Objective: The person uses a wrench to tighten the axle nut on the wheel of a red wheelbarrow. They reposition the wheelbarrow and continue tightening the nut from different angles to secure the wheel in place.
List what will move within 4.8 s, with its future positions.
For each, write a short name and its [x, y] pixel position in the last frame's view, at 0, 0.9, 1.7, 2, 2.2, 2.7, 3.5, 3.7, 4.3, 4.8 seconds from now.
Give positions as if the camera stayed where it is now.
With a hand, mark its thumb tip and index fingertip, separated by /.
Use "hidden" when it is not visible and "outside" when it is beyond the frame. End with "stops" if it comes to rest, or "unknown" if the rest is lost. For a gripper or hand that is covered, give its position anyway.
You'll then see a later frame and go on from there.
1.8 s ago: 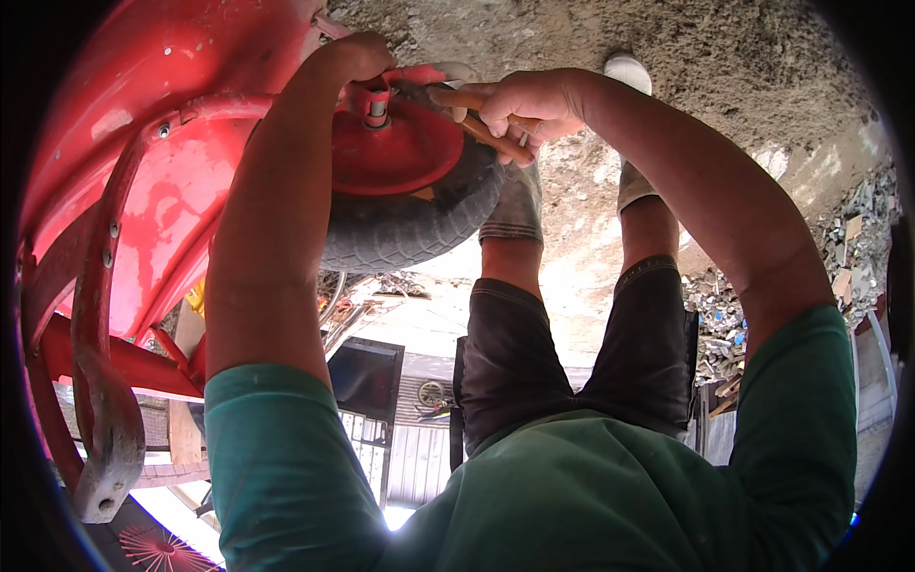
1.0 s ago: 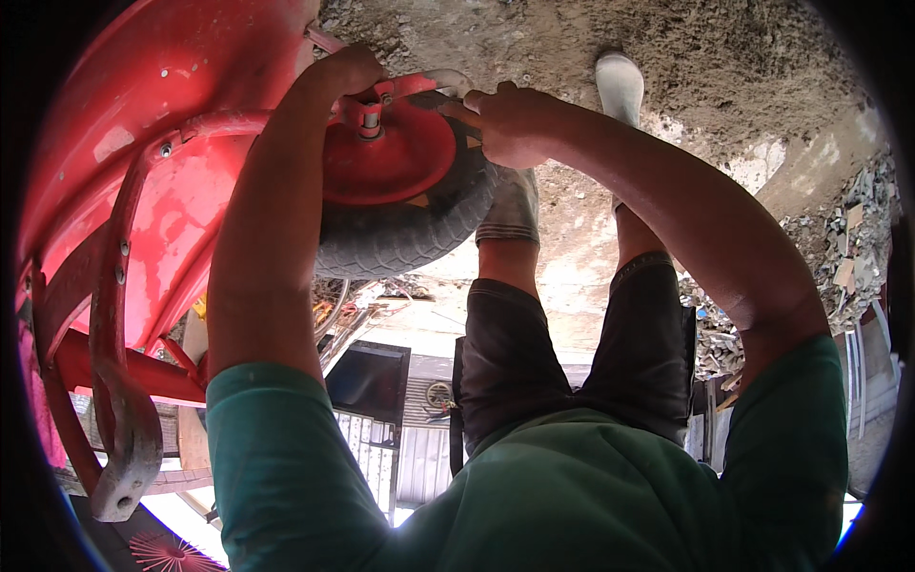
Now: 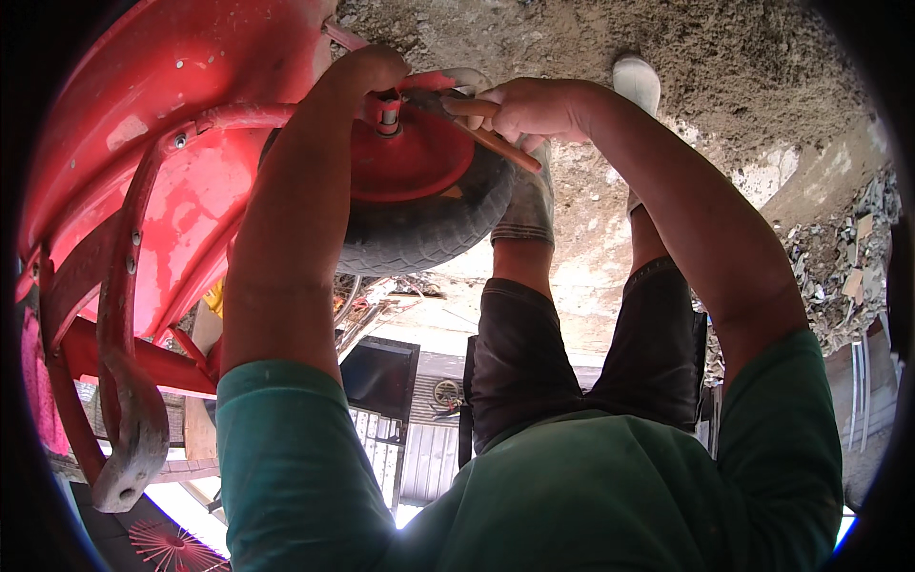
orange-handled pliers: [469, 119] [468, 92] [577, 131] stops
right hand: [512, 142]/[470, 123] [519, 118]/[470, 79] [415, 84]/[405, 106] [404, 90]/[394, 109] [404, 91]/[398, 106] [403, 84]/[394, 104] [402, 84]/[391, 98] [402, 92]/[398, 98] [405, 93]/[393, 99] [413, 82]/[417, 84]

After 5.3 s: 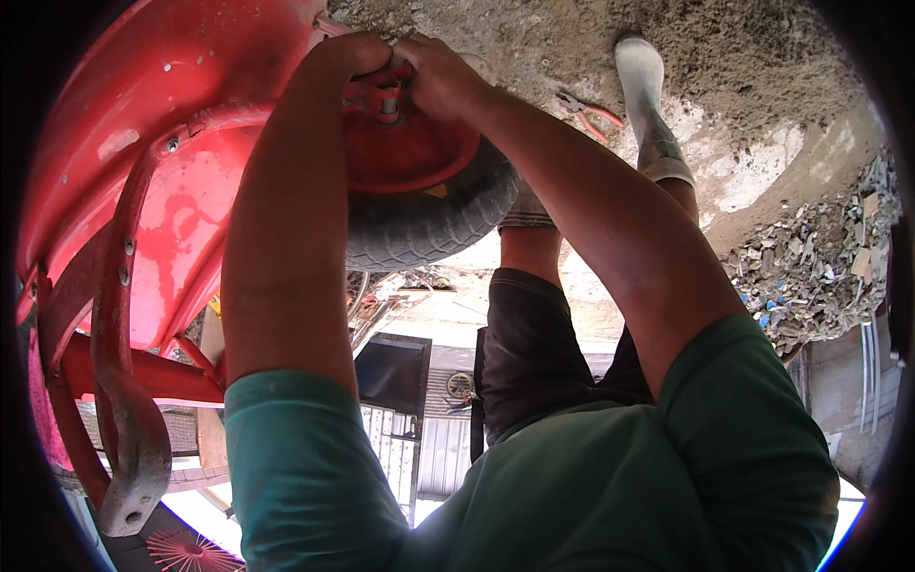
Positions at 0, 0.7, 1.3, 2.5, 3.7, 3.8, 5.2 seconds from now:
orange-handled pliers: [588, 113] [588, 113] [588, 113] [663, 354] [521, 132] [523, 131] [447, 114]
right hand: [407, 82]/[399, 63] [559, 66]/[565, 45] [590, 110]/[588, 94] [678, 370]/[646, 342] [562, 161]/[532, 125] [562, 160]/[529, 122] [517, 137]/[478, 120]

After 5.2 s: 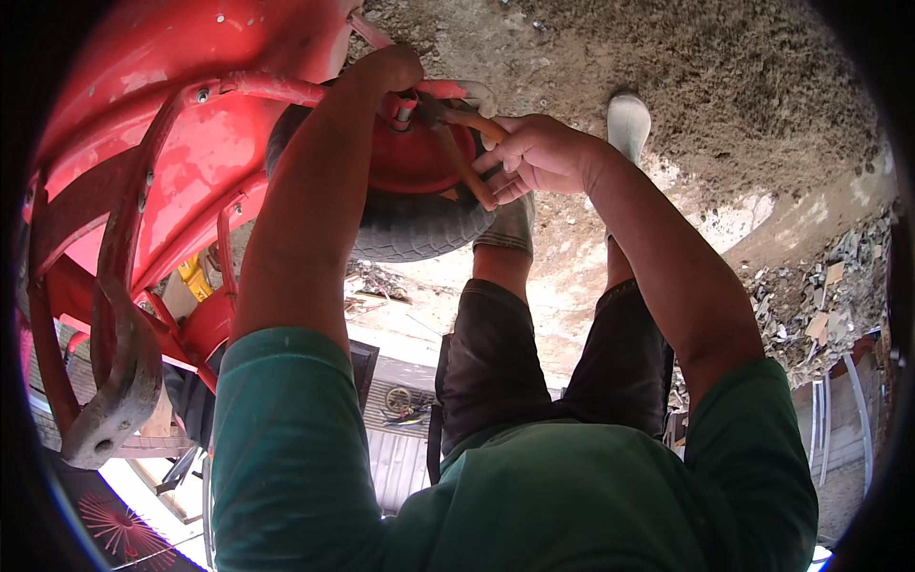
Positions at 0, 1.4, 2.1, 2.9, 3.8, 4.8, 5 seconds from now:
orange-handled pliers: [457, 133] [460, 133] [469, 126] [469, 130] [477, 129] [447, 115] [447, 111]
right hand: [509, 165]/[477, 144] [480, 132]/[442, 136] [492, 137]/[480, 140] [494, 132]/[469, 142] [502, 144]/[480, 139] [468, 167]/[469, 158] [460, 161]/[468, 130]

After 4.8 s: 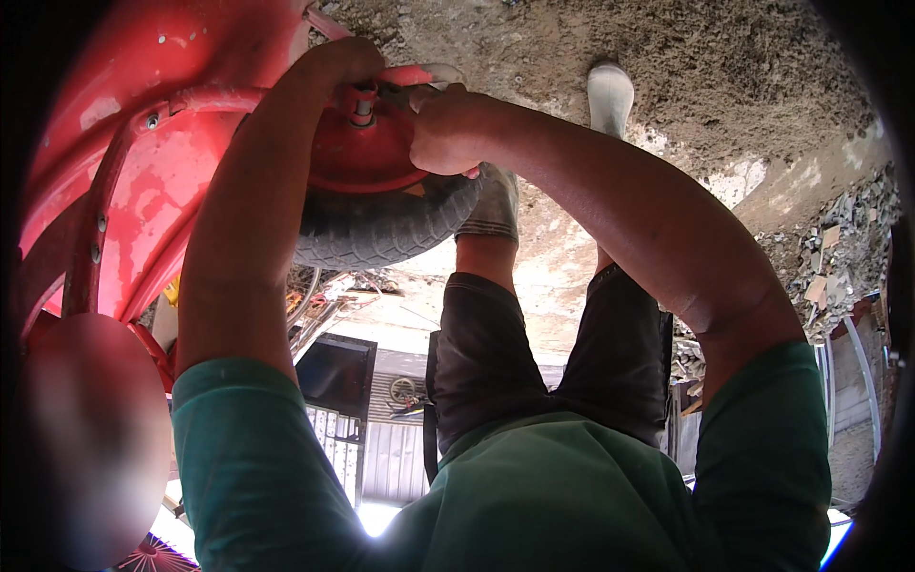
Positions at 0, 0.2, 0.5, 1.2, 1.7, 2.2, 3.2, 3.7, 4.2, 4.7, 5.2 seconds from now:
orange-handled pliers: [410, 104] [410, 100] [422, 91] [451, 114] [451, 113] [421, 93] [437, 110] [434, 98] [446, 107] [435, 105] [426, 94]
right hand: [438, 158]/[439, 147] [428, 152]/[435, 118] [444, 128]/[438, 99] [472, 127]/[448, 115] [474, 133]/[437, 106] [450, 123]/[437, 89] [466, 132]/[440, 111] [470, 132]/[454, 108] [476, 125]/[458, 120] [464, 129]/[440, 116] [442, 124]/[440, 94]

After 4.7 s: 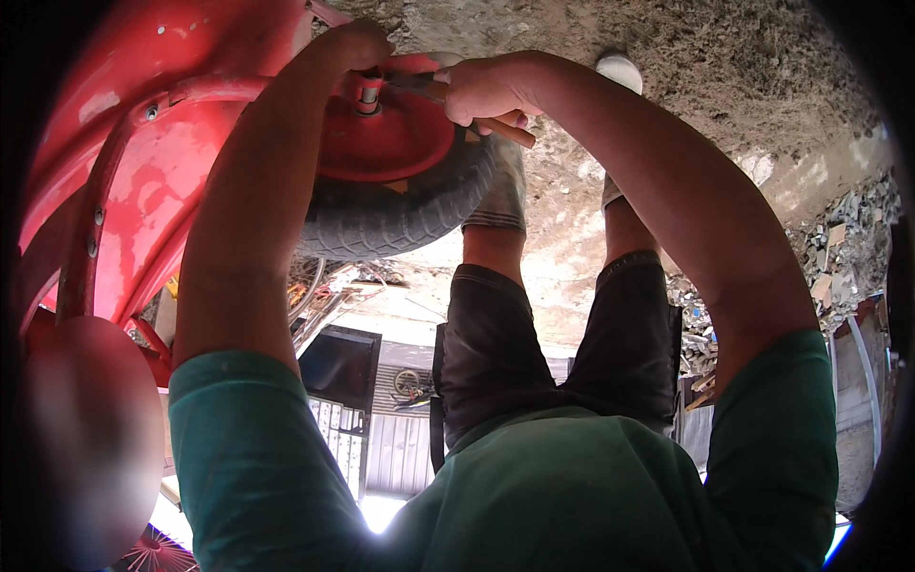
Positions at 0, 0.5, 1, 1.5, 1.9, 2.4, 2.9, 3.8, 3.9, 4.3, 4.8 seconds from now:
orange-handled pliers: [443, 93] [434, 82] [543, 77] [559, 94] [557, 93] [556, 106] [535, 107] [450, 97] [449, 95] [433, 88] [425, 81]
left hand: [386, 56]/[369, 60] [374, 72]/[370, 69] [373, 53]/[373, 55] [371, 58]/[377, 57] [372, 61]/[381, 56] [375, 63]/[386, 54] [375, 57]/[381, 59] [371, 47]/[370, 57] stops
right hand: [473, 118]/[448, 104] [451, 112]/[448, 82] [567, 117]/[562, 94] [578, 132]/[576, 112] [563, 121]/[562, 106] [566, 133]/[565, 116] [548, 133]/[539, 117] [487, 118]/[458, 104] [489, 118]/[458, 103] [473, 121]/[452, 104] [458, 107]/[448, 80]

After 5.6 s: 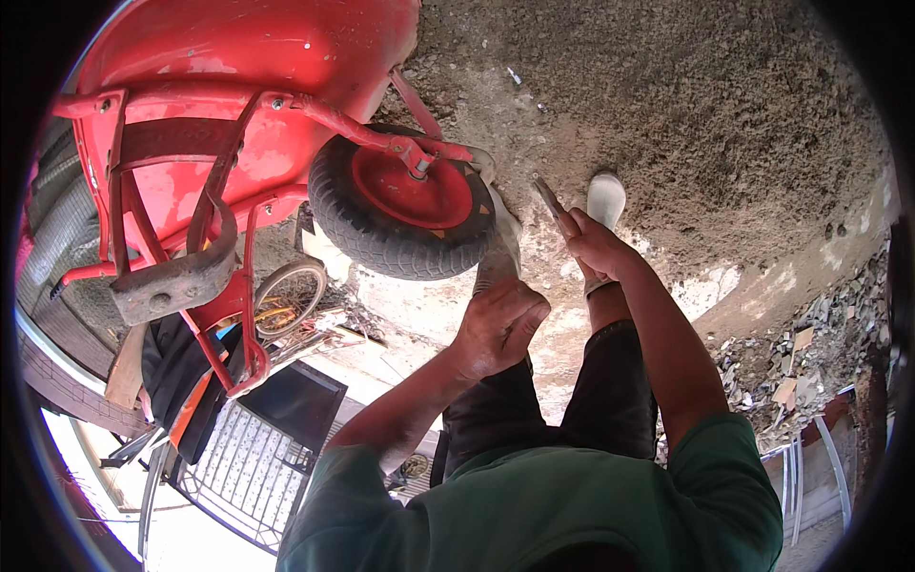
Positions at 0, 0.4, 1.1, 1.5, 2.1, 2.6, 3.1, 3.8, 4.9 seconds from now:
orange-handled pliers: [559, 212] [578, 239] [510, 224] [495, 228] [495, 228] hidden hidden hidden hidden
gray metal pliers: hidden hidden [444, 240] [438, 237] [461, 306] [435, 491] [698, 411] [642, 448] [639, 413]
left hand: [543, 308]/[541, 306] [486, 310]/[486, 300] [467, 248]/[455, 250] [461, 229]/[456, 237] [458, 315]/[465, 319] [410, 490]/[424, 475] [353, 405]/[357, 390] outside [300, 500]/[310, 485]
right hand: [572, 245]/[567, 226] [591, 259]/[588, 240] [530, 236]/[532, 220] [524, 270]/[522, 245] [519, 321]/[503, 298] [466, 484]/[458, 467] [685, 410]/[709, 369] [628, 447]/[637, 418] [622, 417]/[634, 390]

